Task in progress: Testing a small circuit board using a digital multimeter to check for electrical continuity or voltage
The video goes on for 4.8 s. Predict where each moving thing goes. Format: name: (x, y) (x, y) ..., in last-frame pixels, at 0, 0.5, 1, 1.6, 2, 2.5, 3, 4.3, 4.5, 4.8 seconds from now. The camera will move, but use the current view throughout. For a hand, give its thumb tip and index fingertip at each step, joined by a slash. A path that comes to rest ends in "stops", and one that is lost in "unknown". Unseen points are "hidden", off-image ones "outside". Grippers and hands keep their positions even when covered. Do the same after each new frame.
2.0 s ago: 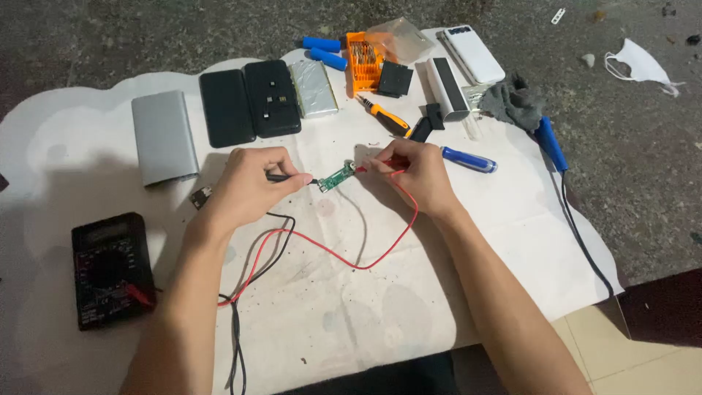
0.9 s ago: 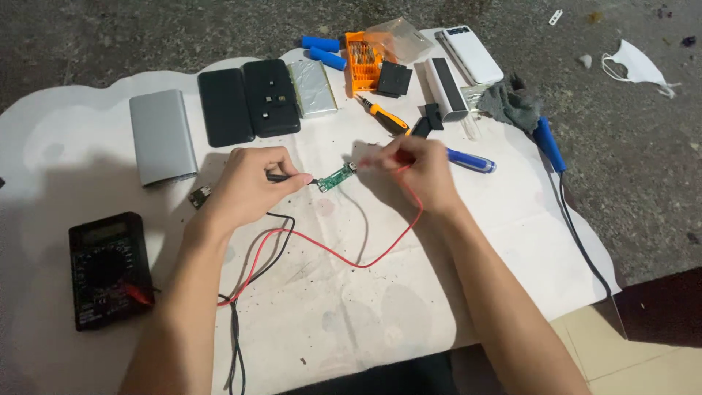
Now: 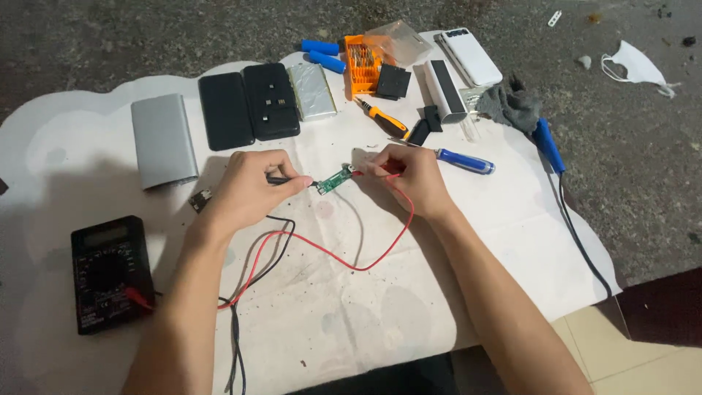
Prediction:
black multimeter probe: (287, 181) (287, 180) (287, 180) (281, 178) (286, 179) (286, 179) (289, 176) (307, 163) (305, 169) (306, 170)
red multimeter probe: (380, 170) (390, 158) (382, 166) (385, 155) (381, 158) (380, 165) (377, 167) (379, 156) (381, 154) (369, 163)
left hand: (301, 181)/(297, 179) (303, 182)/(298, 179) (303, 182)/(300, 178) (295, 178)/(290, 176) (301, 178)/(297, 176) (302, 180)/(296, 176) (304, 176)/(299, 173) (316, 168)/(320, 159) (320, 174)/(320, 168) (321, 176)/(323, 171)
right hand: (364, 167)/(369, 168) (372, 155)/(376, 153) (363, 166)/(367, 164) (365, 149)/(371, 154) (364, 155)/(368, 157) (375, 169)/(375, 168) (362, 161)/(367, 163) (365, 148)/(364, 160) (367, 143)/(365, 155) (356, 159)/(356, 166)

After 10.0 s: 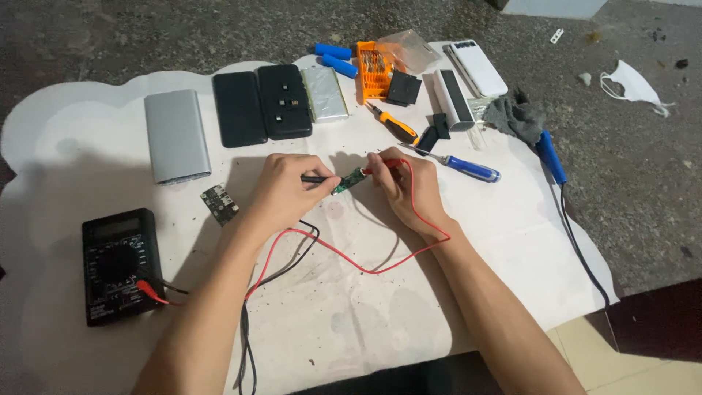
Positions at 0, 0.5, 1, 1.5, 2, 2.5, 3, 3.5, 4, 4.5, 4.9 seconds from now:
red multimeter probe: (382, 166) (384, 166) (384, 167) (387, 167) (383, 167) (383, 166) (389, 159) (380, 168) (388, 157) (397, 154) (389, 165)
right hand: (372, 156)/(371, 171) (372, 157)/(372, 171) (373, 157)/(373, 171) (378, 158)/(377, 174) (370, 161)/(369, 173) (372, 159)/(371, 173) (378, 147)/(373, 163) (368, 162)/(370, 173) (375, 149)/(375, 166) (389, 140)/(384, 162) (380, 154)/(376, 174)

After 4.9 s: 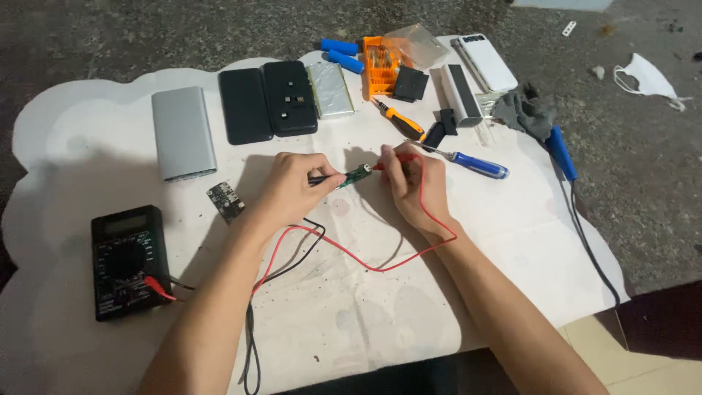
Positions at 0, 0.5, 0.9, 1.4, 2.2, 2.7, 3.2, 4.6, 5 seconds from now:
small green circuit board: (353, 177) (353, 177) (351, 178) (354, 176) (357, 166) (358, 166) (358, 166) (370, 187) (364, 193)
black multimeter probe: (327, 178) (330, 161) (344, 191) (345, 192) (342, 174) (338, 167) (340, 161) (351, 158) (345, 167)
red multimeter probe: (394, 161) (396, 158) (391, 164) (392, 166) (406, 149) (405, 155) (406, 156) (394, 172) (389, 178)
left hand: (337, 177)/(338, 175) (339, 159)/(329, 158) (348, 185)/(342, 182) (347, 186)/(340, 184) (348, 170)/(344, 173) (346, 175)/(347, 179) (354, 162)/(348, 175) (365, 175)/(363, 191) (360, 184)/(357, 196)
right hand: (385, 151)/(381, 170) (390, 145)/(384, 168) (384, 151)/(380, 171) (384, 153)/(380, 171) (397, 134)/(383, 148) (379, 155)/(374, 152) (380, 156)/(375, 155) (382, 183)/(379, 180) (376, 191)/(371, 187)

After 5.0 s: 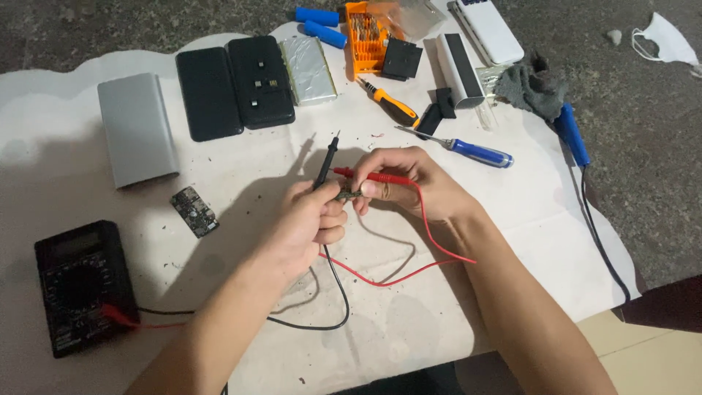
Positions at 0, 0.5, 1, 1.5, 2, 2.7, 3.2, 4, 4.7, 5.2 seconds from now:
small green circuit board: (348, 194) (344, 181) (345, 167) (347, 161) (347, 159) (343, 153) (347, 163) stops
black multimeter probe: (326, 163) (316, 153) (326, 152) (323, 144) (325, 135) (323, 128) (300, 141) (322, 151) (312, 151) (316, 153)
red multimeter probe: (375, 177) (375, 166) (384, 147) (393, 139) (392, 140) (393, 139) (393, 147) (395, 144) (398, 141) (401, 142)
left hand: (344, 181)/(341, 196) (334, 157)/(325, 179) (330, 157)/(331, 172) (326, 147)/(341, 154) (323, 139)/(339, 152) (313, 133)/(321, 149) (297, 141)/(306, 128) (320, 147)/(328, 144) (309, 138)/(315, 147) (318, 141)/(319, 150)
right hand: (361, 193)/(356, 187) (360, 183)/(351, 172) (358, 166)/(357, 145) (370, 152)/(371, 134) (372, 153)/(369, 136) (372, 157)/(371, 134) (367, 157)/(369, 140) (385, 127)/(378, 154) (389, 126)/(382, 153) (387, 122)/(379, 153)

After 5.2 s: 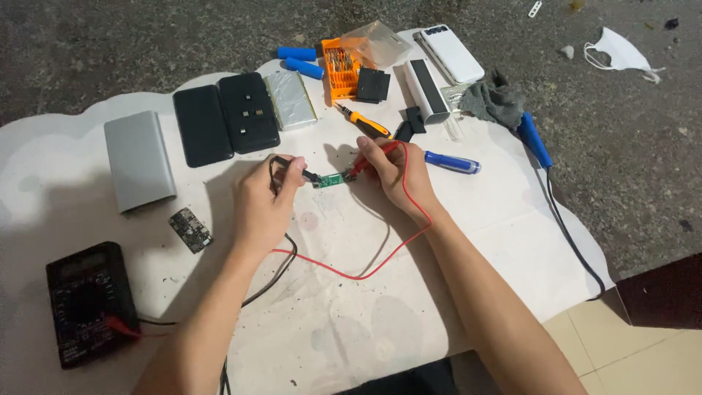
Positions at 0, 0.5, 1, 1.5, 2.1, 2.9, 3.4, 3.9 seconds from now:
red multimeter probe: (375, 156) (375, 157) (366, 162) (367, 160) (367, 161) (335, 253) hidden hidden
left hand: (299, 159)/(301, 167) (304, 161)/(304, 172) (287, 150)/(291, 160) (291, 156)/(294, 167) stops
right hand: (361, 139)/(357, 168) (362, 140)/(360, 166) (348, 144)/(346, 171) (352, 143)/(352, 170) (350, 143)/(349, 171) (318, 250)/(336, 269) (195, 378)/(232, 384) (331, 230)/(331, 238)

